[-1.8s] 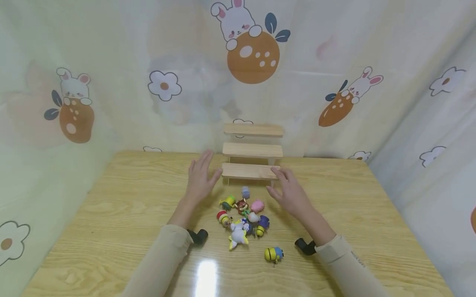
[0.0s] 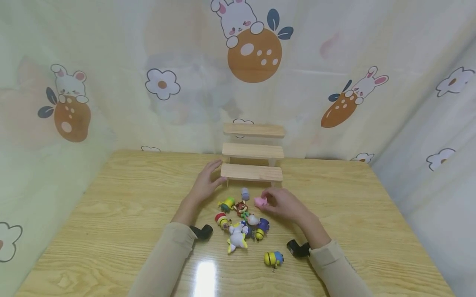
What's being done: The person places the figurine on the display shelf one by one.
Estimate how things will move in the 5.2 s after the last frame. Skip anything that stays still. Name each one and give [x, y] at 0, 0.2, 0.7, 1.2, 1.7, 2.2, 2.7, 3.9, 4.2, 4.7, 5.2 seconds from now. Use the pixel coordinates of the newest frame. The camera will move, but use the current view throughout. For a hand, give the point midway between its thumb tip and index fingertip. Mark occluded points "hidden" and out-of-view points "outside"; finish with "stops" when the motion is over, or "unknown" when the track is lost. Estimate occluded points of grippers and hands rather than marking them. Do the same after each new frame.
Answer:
pink pig figurine: [260, 202] [261, 202] [261, 204] [261, 205] [261, 205] [263, 182] [245, 144] [231, 127] stops
right hand: [267, 201] [267, 203] [265, 202] [265, 202] [265, 202] [268, 181] [251, 144] [236, 128] [236, 127] [249, 154] [249, 194]

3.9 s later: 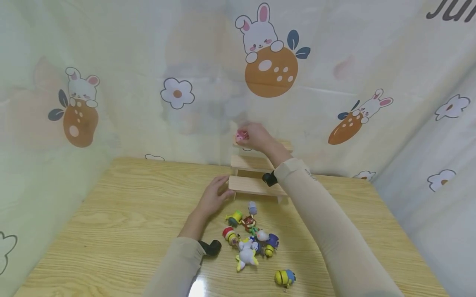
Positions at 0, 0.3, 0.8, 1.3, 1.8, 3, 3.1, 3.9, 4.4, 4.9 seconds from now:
right hand: [246, 139] [246, 138] [260, 165] [258, 206] [258, 207] [259, 208] [259, 209] [261, 205] stops

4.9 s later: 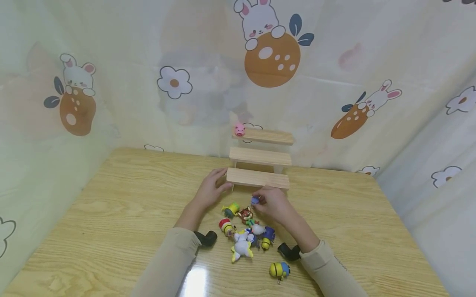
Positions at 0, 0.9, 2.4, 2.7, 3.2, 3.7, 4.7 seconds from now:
small blue animal figurine: [255, 200] [258, 196] [250, 131] stops
right hand: [260, 200] [262, 194] [256, 128] [257, 127] [259, 126] [272, 154] [266, 227]

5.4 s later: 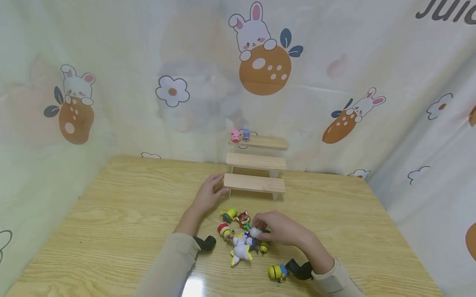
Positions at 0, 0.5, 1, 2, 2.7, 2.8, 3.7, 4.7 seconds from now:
small white chicken figurine: [255, 233] [256, 224] [265, 209] [266, 209] [268, 205] [268, 203] [267, 176] [259, 136]
right hand: [260, 230] [262, 219] [270, 205] [270, 205] [273, 202] [275, 201] [274, 172] [265, 132]

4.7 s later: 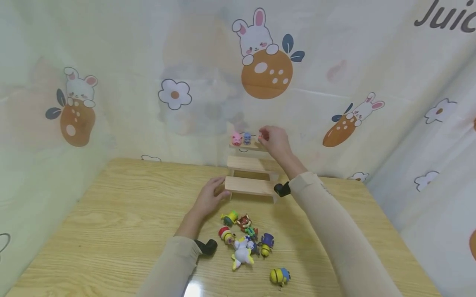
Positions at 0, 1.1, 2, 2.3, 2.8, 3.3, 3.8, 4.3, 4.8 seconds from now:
right hand: [266, 135] [266, 136] [266, 134] [268, 133] [272, 148] [263, 195] [272, 236] [275, 250] [277, 246]

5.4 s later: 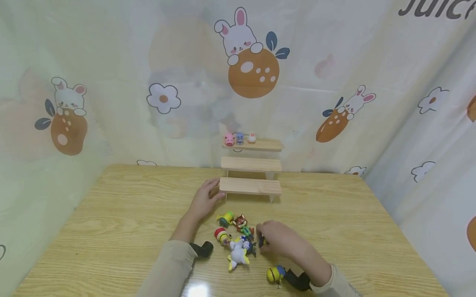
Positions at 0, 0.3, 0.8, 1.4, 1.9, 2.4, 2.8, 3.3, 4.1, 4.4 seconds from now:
minion figurine in dark blue outfit: [261, 239] [265, 233] [267, 225] [267, 219] [267, 217] stops
right hand: [268, 243] [271, 234] [273, 223] [274, 215] [274, 211] [274, 212] [275, 213] [277, 216] [276, 212] [277, 211]

